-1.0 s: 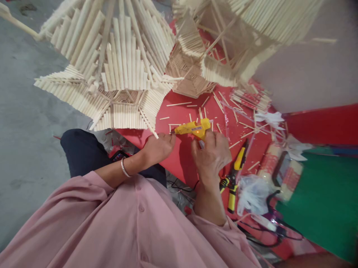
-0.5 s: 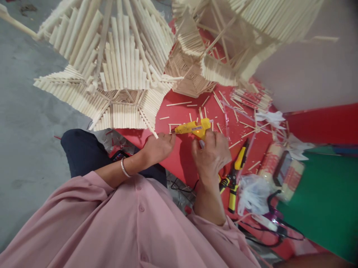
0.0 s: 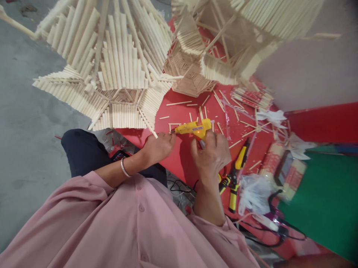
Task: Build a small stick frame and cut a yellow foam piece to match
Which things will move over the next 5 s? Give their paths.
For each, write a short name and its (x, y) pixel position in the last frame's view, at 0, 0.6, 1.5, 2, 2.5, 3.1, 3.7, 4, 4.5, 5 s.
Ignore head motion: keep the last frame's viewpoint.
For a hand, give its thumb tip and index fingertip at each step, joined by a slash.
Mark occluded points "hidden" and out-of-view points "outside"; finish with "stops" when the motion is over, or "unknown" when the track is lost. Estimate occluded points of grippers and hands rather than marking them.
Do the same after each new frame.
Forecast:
yellow hot glue gun: (196, 129) (205, 129) (209, 131) (210, 132) (214, 142) (217, 149) (223, 148) stops
left hand: (187, 143)/(190, 135) (187, 143)/(190, 136) (186, 143)/(190, 136) (186, 143)/(190, 136) (186, 143)/(189, 136) (186, 143)/(188, 134) (188, 142)/(189, 135) (187, 142)/(188, 135) (187, 143)/(187, 136) (182, 139)/(180, 140)
right hand: (214, 141)/(223, 131) (219, 142)/(230, 133) (223, 143)/(234, 136) (220, 142)/(235, 136) (227, 151)/(237, 149) (229, 157)/(240, 150) (193, 144)/(191, 134) stops

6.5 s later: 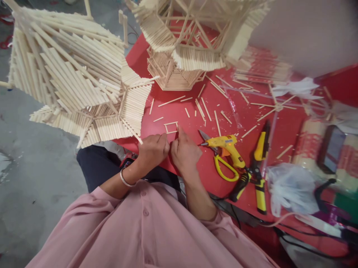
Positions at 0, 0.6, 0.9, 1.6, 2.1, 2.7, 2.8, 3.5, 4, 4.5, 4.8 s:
left hand: (183, 142)/(182, 139) (180, 141)/(180, 145) (181, 141)/(180, 147) (181, 139)/(179, 147) (181, 138)/(176, 146) (179, 135)/(175, 142) stops
right hand: (196, 142)/(197, 128) (195, 144)/(195, 129) (194, 145)/(191, 134) (188, 143)/(186, 139) (186, 142)/(185, 141) (185, 140)/(184, 142) (185, 141)/(184, 143) (183, 140)/(181, 141) (182, 140)/(180, 139) (181, 141)/(180, 140) (181, 142)/(180, 142)

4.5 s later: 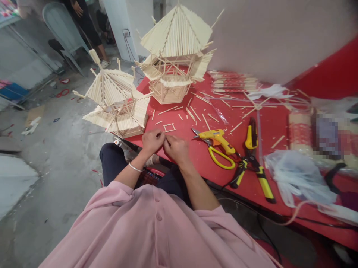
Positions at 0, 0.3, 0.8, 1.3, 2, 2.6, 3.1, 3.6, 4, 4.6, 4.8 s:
yellow hot glue gun: (216, 137) (216, 137) (216, 137) (220, 139) (217, 122) (199, 118) (193, 122) (190, 123) stops
right hand: (183, 139)/(183, 141) (182, 140)/(182, 143) (187, 143)/(187, 142) (244, 150)/(247, 142) (231, 135)/(236, 130) (206, 127)/(220, 117) (203, 130)/(215, 120) (203, 131)/(211, 121) stops

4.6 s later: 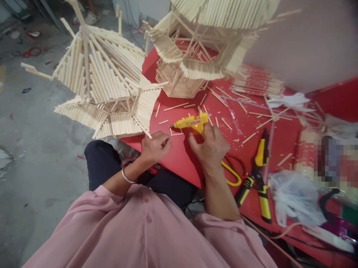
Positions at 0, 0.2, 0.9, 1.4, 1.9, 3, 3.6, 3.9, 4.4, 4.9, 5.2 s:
yellow hot glue gun: (195, 122) (195, 122) (196, 123) (209, 121) stops
right hand: (209, 135)/(222, 123) (209, 135)/(220, 124) (212, 135)/(223, 124) (222, 135)/(235, 124) (222, 135)/(234, 124) stops

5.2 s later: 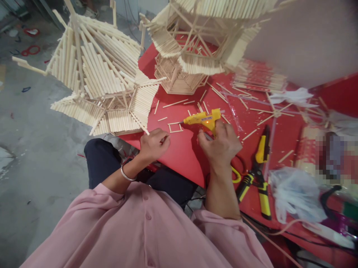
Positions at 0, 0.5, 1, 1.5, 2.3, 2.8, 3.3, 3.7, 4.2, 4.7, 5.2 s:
yellow hot glue gun: (206, 119) (205, 119) (207, 119) (207, 119) (200, 121) (206, 121) (199, 124) (196, 125) (196, 127) (201, 124) (195, 126)
left hand: (185, 138)/(186, 141) (185, 138)/(185, 141) (184, 138)/(185, 142) (184, 138)/(185, 142) (191, 134)/(191, 115) (187, 133)/(187, 131) (180, 130)/(186, 124) stops
right hand: (220, 132)/(232, 121) (220, 132)/(232, 121) (221, 132)/(233, 121) (222, 132)/(234, 121) (221, 129)/(234, 119) (214, 133)/(232, 123) (210, 134)/(225, 125) (209, 133)/(223, 125) (213, 135)/(223, 126) (217, 134)/(229, 123) (213, 135)/(220, 126)

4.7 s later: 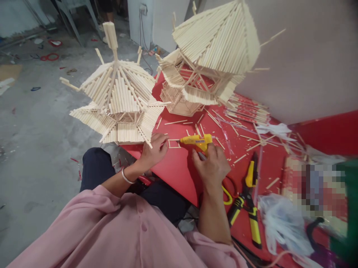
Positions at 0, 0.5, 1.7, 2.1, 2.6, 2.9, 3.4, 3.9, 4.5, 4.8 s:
yellow hot glue gun: (200, 141) (194, 143) (194, 142) (195, 140) (198, 144) (192, 142) (199, 142) (202, 142) (196, 142) (198, 142)
right hand: (213, 152)/(224, 144) (209, 153)/(217, 146) (208, 152)/(217, 145) (210, 151)/(220, 143) (215, 154)/(222, 147) (207, 152)/(216, 144) (215, 153)/(223, 145) (215, 153)/(225, 145) (210, 153)/(218, 146) (210, 151)/(219, 147)

